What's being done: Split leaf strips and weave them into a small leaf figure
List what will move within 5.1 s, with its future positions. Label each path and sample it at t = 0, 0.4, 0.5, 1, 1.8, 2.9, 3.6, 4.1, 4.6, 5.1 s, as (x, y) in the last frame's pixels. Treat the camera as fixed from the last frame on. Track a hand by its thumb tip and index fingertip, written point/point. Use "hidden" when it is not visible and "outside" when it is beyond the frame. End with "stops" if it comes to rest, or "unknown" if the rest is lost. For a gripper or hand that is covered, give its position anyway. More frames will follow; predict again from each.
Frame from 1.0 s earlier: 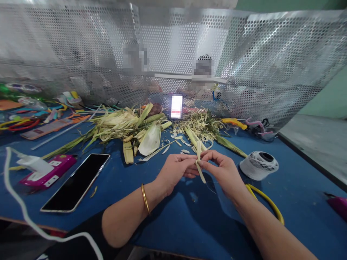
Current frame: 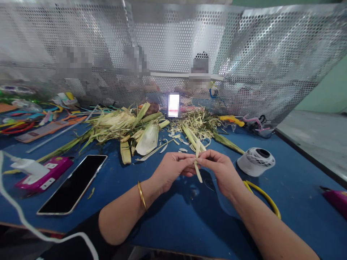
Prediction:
small woven leaf figure: (197, 160) (196, 161) (196, 160) (191, 157) (195, 162) (196, 160) (196, 161) (196, 164) (195, 162) (191, 167)
left hand: (199, 159)/(201, 159) (197, 160)/(201, 161) (198, 159)/(200, 160) (193, 155)/(195, 155) (193, 164)/(198, 165) (200, 163)/(195, 160) (199, 163)/(196, 162) (198, 163)/(196, 166) (199, 163)/(195, 168) (193, 166)/(193, 168)
right hand: (196, 159)/(202, 162) (195, 158)/(200, 164) (197, 157)/(200, 161) (197, 162)/(190, 165) (196, 160)/(197, 163) (199, 157)/(201, 147) (198, 157)/(202, 150) (200, 158)/(203, 152) (197, 158)/(197, 148) (198, 163)/(190, 166)

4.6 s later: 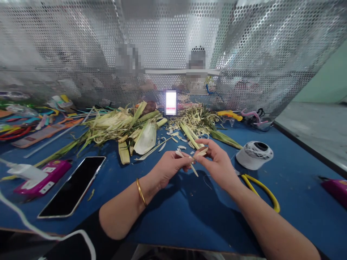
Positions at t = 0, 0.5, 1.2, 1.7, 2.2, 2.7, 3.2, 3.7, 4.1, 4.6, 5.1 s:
small woven leaf figure: (193, 159) (188, 164) (190, 165) (188, 163) (191, 160) (190, 162) (190, 164) (190, 166) (192, 165) (188, 158) (192, 165)
left hand: (197, 160)/(193, 165) (191, 163)/(191, 165) (195, 164)/(193, 169) (193, 162)/(190, 165) (195, 161)/(190, 157) (194, 163)/(190, 159) (196, 164)/(192, 165) (195, 165)/(193, 169) (197, 164)/(193, 166) (192, 158)/(191, 161) (196, 164)/(197, 168)
right hand: (195, 155)/(194, 145) (196, 159)/(188, 163) (193, 162)/(197, 167) (195, 158)/(191, 163) (196, 156)/(196, 163) (195, 157)/(196, 163) (196, 158)/(194, 165) (193, 162)/(196, 166) (195, 160)/(197, 164) (220, 155)/(217, 155) (215, 171)/(214, 176)

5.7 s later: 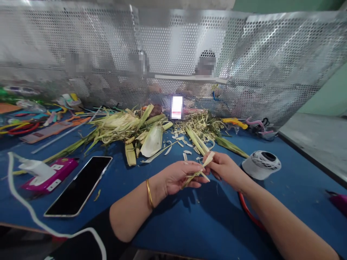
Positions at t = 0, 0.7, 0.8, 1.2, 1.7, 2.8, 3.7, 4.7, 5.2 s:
small woven leaf figure: (201, 170) (198, 175) (200, 181) (206, 176) (196, 174) (205, 190) (204, 186) (203, 167) (200, 171)
left hand: (206, 169)/(204, 171) (202, 173)/(203, 176) (206, 182)/(205, 186) (214, 176)/(209, 179) (198, 173)/(200, 177) (211, 191)/(209, 192) (208, 186)/(206, 189) (206, 165)/(202, 168) (195, 172)/(195, 176)
right hand: (202, 164)/(204, 165) (206, 169)/(203, 175) (205, 172)/(204, 177) (204, 167)/(210, 172) (204, 171)/(200, 176) (204, 170)/(206, 175) stops

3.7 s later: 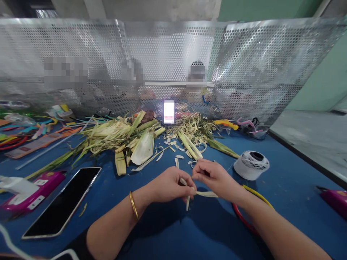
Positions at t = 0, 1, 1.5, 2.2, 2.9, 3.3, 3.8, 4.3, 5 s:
small woven leaf figure: (192, 192) (191, 172) (190, 176) (186, 188) (184, 193) (186, 191) (186, 199) (187, 203) (189, 202)
thin pale thread: hidden hidden hidden hidden hidden hidden hidden (192, 192) (191, 180)
left hand: (196, 192)/(195, 195) (193, 170)/(190, 173) (185, 178)/(186, 182) unknown
right hand: (193, 174)/(196, 180) (190, 172)/(195, 177) (193, 173)/(195, 179) (191, 179)/(192, 184) (189, 184)/(192, 191) (188, 190)/(188, 197) (193, 190)/(193, 198) (195, 191)/(198, 194) (193, 183)/(189, 176)

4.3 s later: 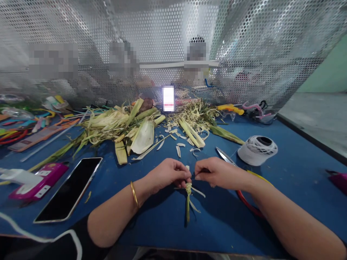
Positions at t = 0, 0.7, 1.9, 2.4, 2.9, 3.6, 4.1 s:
small woven leaf figure: (189, 189) (190, 189) (193, 180) (188, 173) (189, 172) stops
thin pale thread: (194, 178) (192, 167) hidden hidden hidden hidden hidden
left hand: (194, 176)/(191, 179) (195, 176)/(190, 176) (192, 174)/(187, 170) (183, 164)/(187, 165) (184, 161)/(190, 162) stops
right hand: (197, 177)/(200, 181) (195, 170)/(190, 163) (192, 172)/(186, 167) (187, 167)/(187, 161) (186, 163)/(183, 163) (188, 163)/(188, 163) (188, 165)/(187, 163)

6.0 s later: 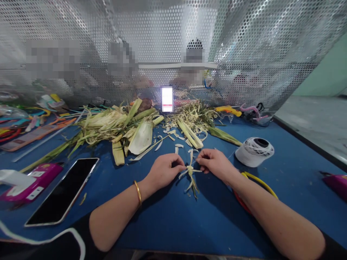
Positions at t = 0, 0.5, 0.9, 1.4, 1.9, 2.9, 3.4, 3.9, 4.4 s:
small woven leaf figure: (190, 172) (189, 174) (184, 175) (181, 178) (184, 180) (184, 180) (184, 174) (184, 177) (185, 178)
left hand: (184, 167)/(183, 170) (188, 161)/(184, 164) (188, 162)/(186, 165) (187, 167)/(183, 176) (186, 171)/(189, 178) (189, 169)/(191, 176) (189, 163)/(188, 168) (191, 166)/(188, 170) (192, 165)/(187, 170)
right hand: (196, 162)/(199, 163) (195, 164)/(197, 167) (191, 165)/(195, 168) (185, 166)/(191, 169) (186, 164)/(190, 168) (184, 165)/(189, 168) (186, 161)/(191, 164) (184, 160)/(191, 166) (189, 155)/(191, 160)

